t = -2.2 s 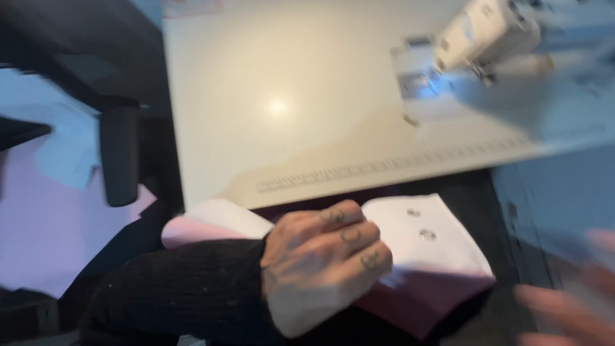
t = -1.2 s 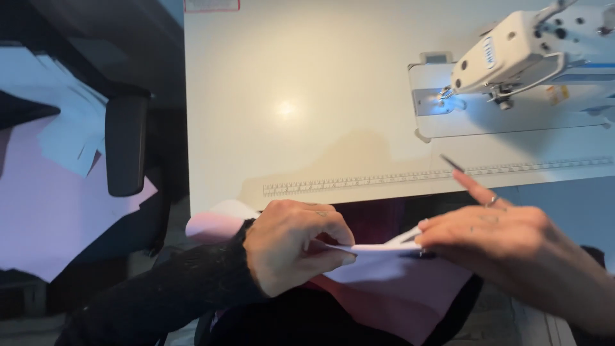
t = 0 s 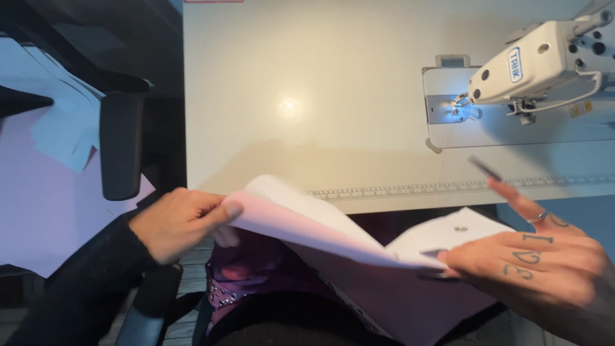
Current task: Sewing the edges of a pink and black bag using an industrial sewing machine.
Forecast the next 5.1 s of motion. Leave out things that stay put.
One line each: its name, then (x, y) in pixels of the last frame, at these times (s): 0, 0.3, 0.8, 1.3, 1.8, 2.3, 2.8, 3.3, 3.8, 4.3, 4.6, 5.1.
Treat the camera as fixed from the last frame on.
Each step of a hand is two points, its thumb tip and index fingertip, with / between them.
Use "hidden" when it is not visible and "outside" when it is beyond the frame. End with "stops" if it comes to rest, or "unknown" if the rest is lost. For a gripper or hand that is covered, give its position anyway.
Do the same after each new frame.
pink and black fabric bag with white printed band: (370, 264) (349, 262) (343, 273) (337, 265) (351, 259) (381, 280) (391, 285) (378, 286) (377, 292) (349, 285) (352, 287) (358, 279)
left hand: (235, 209)/(230, 224) (235, 251)/(249, 245) (199, 307)/(210, 316) (225, 274)/(234, 243) (255, 285)/(264, 246) (365, 275)/(380, 269) (385, 263)/(386, 258) (359, 285)/(357, 272) (352, 286)/(359, 275) (235, 219)/(244, 244) (253, 276)/(278, 250) (254, 270)/(260, 258)
right hand: (458, 270)/(452, 261) (444, 283)/(434, 260) (421, 282)/(412, 270) (415, 279)/(405, 271) (417, 286)/(407, 272) (410, 291)/(399, 272) (422, 297)/(400, 271) (431, 305)/(409, 279) (421, 302)/(402, 276) (419, 308)/(402, 284) (418, 300)/(408, 276) (410, 285)/(403, 268)

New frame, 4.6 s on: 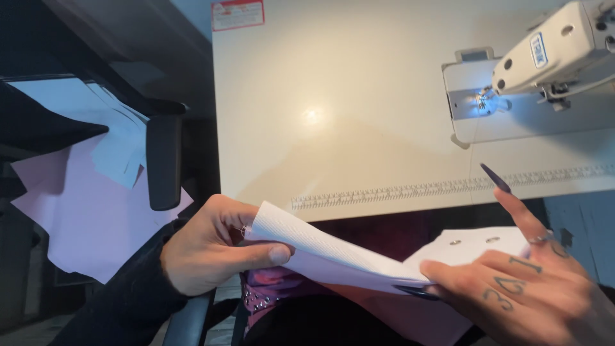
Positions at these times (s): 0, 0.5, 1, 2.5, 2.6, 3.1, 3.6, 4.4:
pink and black fabric bag with white printed band: (375, 279) (380, 271) (378, 272) (378, 289) (380, 285) (375, 232) (392, 198) (381, 195)
left hand: (279, 264)/(303, 241) (280, 259)/(286, 250) (277, 256)/(293, 250) (323, 274)/(341, 254) (324, 257)/(345, 253) (329, 163)/(312, 189) (330, 167)/(335, 184) (357, 199)/(366, 162)
right hand: (444, 296)/(433, 271) (434, 278)/(427, 261) (436, 288)/(436, 281) (423, 304)/(420, 289) (424, 284)/(420, 271) (409, 192)/(405, 188) (403, 174)/(398, 164) (402, 195)/(400, 178)

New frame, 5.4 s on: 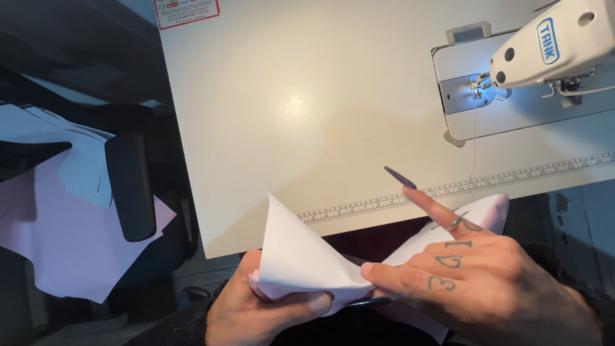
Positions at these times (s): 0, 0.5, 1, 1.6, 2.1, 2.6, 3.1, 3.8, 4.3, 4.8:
pink and black fabric bag with white printed band: (346, 279) (346, 285) (345, 276) (359, 289) (366, 302) (371, 307) (389, 302) (398, 308) (437, 339) (506, 314)
left hand: (320, 304)/(331, 267) (316, 303)/(345, 272) (329, 302)/(342, 278) (323, 299)/(335, 282) (355, 296)/(340, 311) (348, 303)/(350, 297) (335, 300)/(335, 294) (345, 309)/(344, 305) (397, 322)/(410, 302) (525, 229)/(552, 207)
right hand: (398, 301)/(375, 273) (398, 311)/(383, 284) (376, 303)/(371, 284) (386, 315)/(377, 291) (381, 320)/(375, 303) (390, 319)/(376, 294) (413, 325)/(401, 299) (421, 314)/(420, 294) outside/(493, 345) outside

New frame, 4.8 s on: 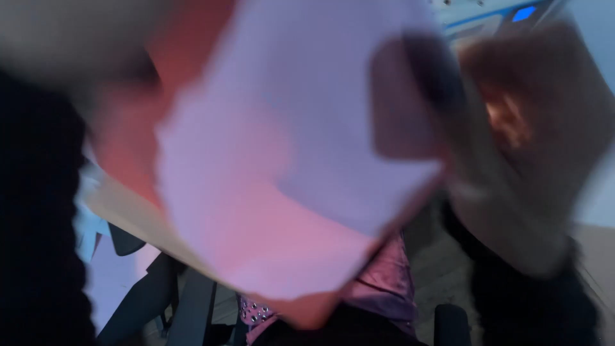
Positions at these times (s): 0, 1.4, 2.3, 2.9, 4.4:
pink and black fabric bag with white printed band: (288, 163) (238, 163) (288, 192) (284, 189) (307, 199)
left hand: (297, 119)/(306, 102) (288, 123)/(288, 117) (314, 110)/(310, 115) (329, 112)/(325, 116) (337, 110)/(336, 108)
right hand: (411, 127)/(412, 121) (273, 53)/(266, 43) (331, 124)/(331, 131) (346, 124)/(342, 129) (378, 110)/(368, 110)

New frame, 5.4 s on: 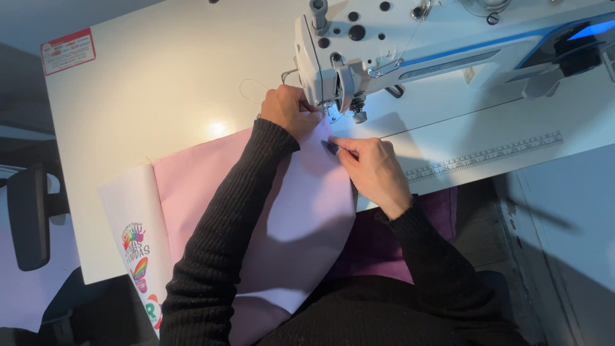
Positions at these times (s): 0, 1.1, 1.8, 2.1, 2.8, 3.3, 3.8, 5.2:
pink and black fabric bag with white printed band: (240, 235) (239, 228) (242, 229) (241, 231) (241, 224) (239, 220) (238, 220) (247, 229)
left hand: (314, 117)/(312, 114) (318, 110)/(314, 106) (315, 111)/(314, 108) (312, 111)/(310, 108) (311, 105)/(309, 103) (311, 106)/(309, 103) (312, 104)/(313, 98) (322, 148)/(333, 121)
right hand: (343, 152)/(333, 144) (541, 140)/(529, 128) unknown

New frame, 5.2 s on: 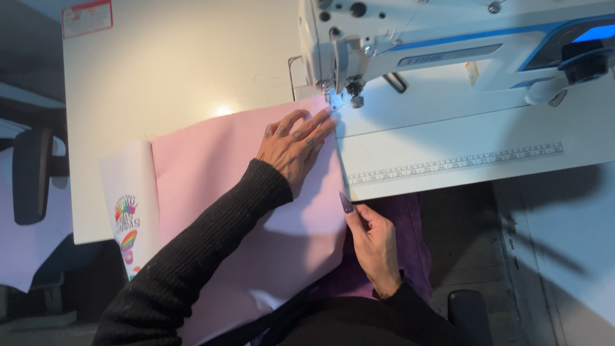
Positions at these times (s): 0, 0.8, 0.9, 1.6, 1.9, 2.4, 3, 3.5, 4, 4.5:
left hand: (319, 145)/(332, 118) (319, 137)/(333, 126) (318, 136)/(333, 124) (313, 136)/(328, 130) (313, 138)/(325, 133) (312, 140)/(323, 135) (315, 132)/(324, 126) (314, 129)/(317, 102) stops
right hand: (346, 211)/(338, 215) (340, 156)/(333, 174) (338, 159)/(331, 169) (336, 162)/(330, 168) (338, 162)/(332, 169) (336, 161)/(332, 167) (336, 154)/(332, 160) (338, 149)/(332, 158) stops

